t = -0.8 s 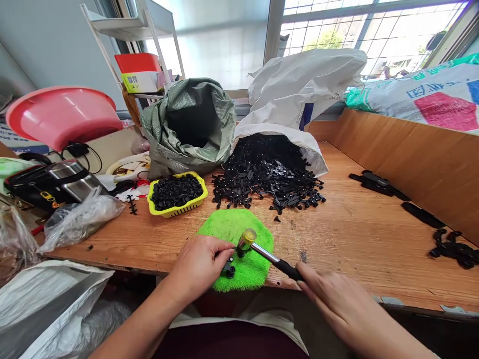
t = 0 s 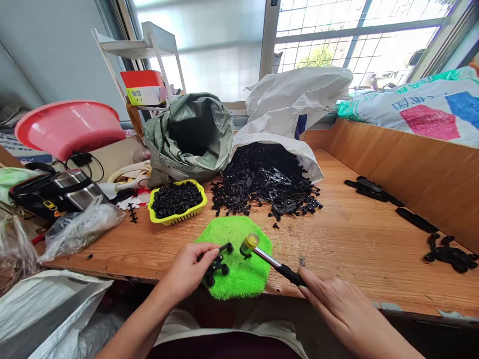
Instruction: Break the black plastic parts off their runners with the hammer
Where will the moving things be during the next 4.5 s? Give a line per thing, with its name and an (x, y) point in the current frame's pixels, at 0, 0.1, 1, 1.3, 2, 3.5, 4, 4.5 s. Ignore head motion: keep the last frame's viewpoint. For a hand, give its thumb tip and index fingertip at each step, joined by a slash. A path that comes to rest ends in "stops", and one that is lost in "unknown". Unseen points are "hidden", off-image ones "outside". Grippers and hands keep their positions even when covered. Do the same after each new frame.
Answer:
hammer with yellow tip and black grip: (274, 263) (278, 268) (294, 242) (292, 244) (283, 256) hidden hidden (332, 237)
black plastic runner with round ends: (218, 262) (209, 245) (241, 229) (241, 229) (238, 230) hidden hidden hidden
handful of small black plastic parts: hidden hidden hidden hidden hidden hidden (185, 198) (180, 182)
left hand: (219, 250)/(226, 254) (208, 245)/(214, 239) (243, 230)/(234, 225) (243, 229)/(234, 224) (246, 229)/(230, 225) (166, 208)/(164, 192) (196, 196)/(194, 193) (190, 177)/(189, 182)
right hand: (307, 288)/(299, 289) (309, 292)/(303, 294) (317, 269)/(300, 263) (315, 273)/(298, 264) (311, 274)/(304, 277) unknown

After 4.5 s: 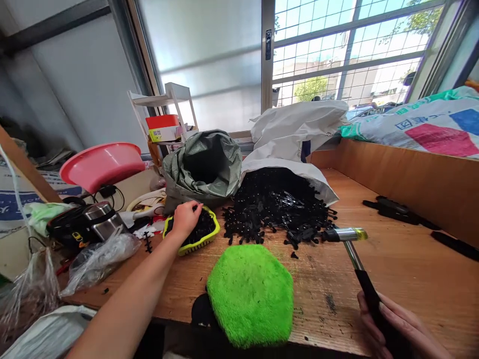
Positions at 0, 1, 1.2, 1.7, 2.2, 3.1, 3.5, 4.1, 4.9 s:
hammer with yellow tip and black grip: (360, 271) (360, 270) (359, 269) (360, 270) (359, 271) (360, 271) (362, 273) (373, 272) (372, 274)
handful of small black plastic parts: (194, 210) (252, 273) (248, 271) stops
black plastic runner with round ends: hidden hidden hidden hidden hidden hidden hidden (292, 218) (248, 221)
left hand: (204, 205)/(202, 210) (252, 255)/(257, 249) (218, 234)/(235, 239) (227, 276)/(235, 273) (225, 297)/(235, 292) (250, 293)/(252, 298) (238, 285)/(236, 287) (286, 227)/(293, 222) (252, 223)/(256, 226)
right hand: (375, 296)/(364, 309) (376, 302)/(363, 308) (374, 302)/(363, 307) (374, 305)/(363, 307) (373, 305)/(361, 307) (373, 302)/(361, 308) (377, 303)/(365, 308) (390, 302)/(372, 308) (392, 307)/(375, 311)

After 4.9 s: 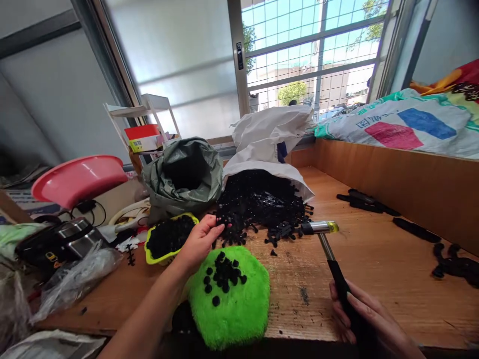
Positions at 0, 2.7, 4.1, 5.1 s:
hammer with yellow tip and black grip: (332, 261) (254, 254) (244, 256) (232, 275)
black plastic runner with round ends: (221, 223) (200, 270) (193, 265) (196, 269)
left hand: (223, 226)/(229, 228) (203, 262)/(201, 257) (199, 261)/(190, 261) (199, 263)/(191, 262)
right hand: (346, 289)/(335, 295) (271, 279)/(266, 276) (256, 275)/(257, 280) (250, 290)/(253, 298)

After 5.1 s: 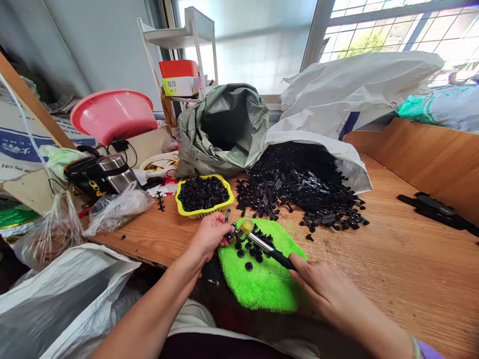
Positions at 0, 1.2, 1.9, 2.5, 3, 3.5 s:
hammer with yellow tip and black grip: (271, 250) (303, 252) (277, 261) (318, 240) (324, 256) (322, 265)
black plastic runner with round ends: (232, 233) (230, 261) (230, 264) (219, 234) (229, 239) (235, 249)
left hand: (235, 229)/(227, 225) (234, 254)/(238, 254) (234, 253)/(231, 269) (223, 233)/(224, 229) (232, 242)/(227, 234) (240, 248)/(231, 246)
right hand: (295, 272)/(292, 277) (332, 295)/(312, 269) (304, 280)/(298, 283) (337, 276)/(323, 286) (353, 296)/(322, 278) (346, 299)/(324, 286)

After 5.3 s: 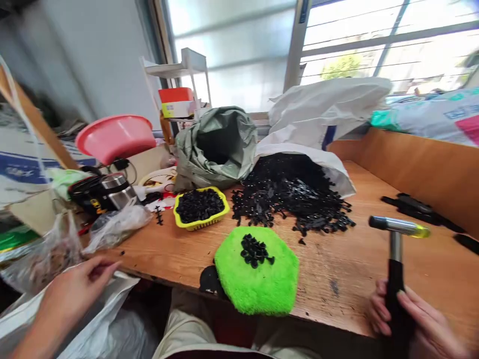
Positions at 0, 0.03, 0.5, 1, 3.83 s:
single small black plastic part: (302, 241) (302, 241) (315, 237) (267, 247) hidden
left hand: (118, 267)/(116, 272) (134, 258)/(133, 261) (308, 242)/(313, 246) (273, 253)/(275, 258) (233, 240)/(221, 227)
right hand: (389, 287)/(379, 292) (389, 287)/(379, 292) (404, 294)/(388, 296) (404, 292)/(388, 294) (383, 297)/(374, 293)

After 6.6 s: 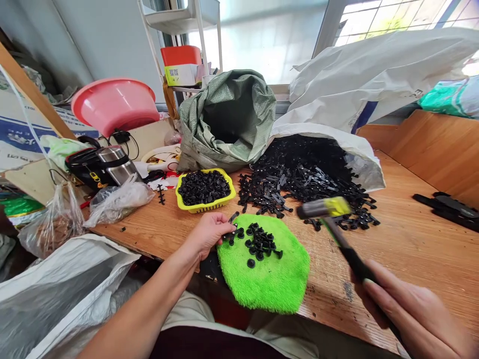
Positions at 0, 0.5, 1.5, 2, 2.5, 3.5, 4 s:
hammer with yellow tip and black grip: hidden (270, 239) (269, 239) (290, 241) (313, 244) (285, 238) (318, 250)
left hand: (237, 229)/(229, 229) (238, 228)/(228, 227) (238, 229)/(227, 229) (239, 233)/(243, 228) (240, 231)/(245, 228) (234, 226)/(236, 229) (244, 232)/(236, 226)

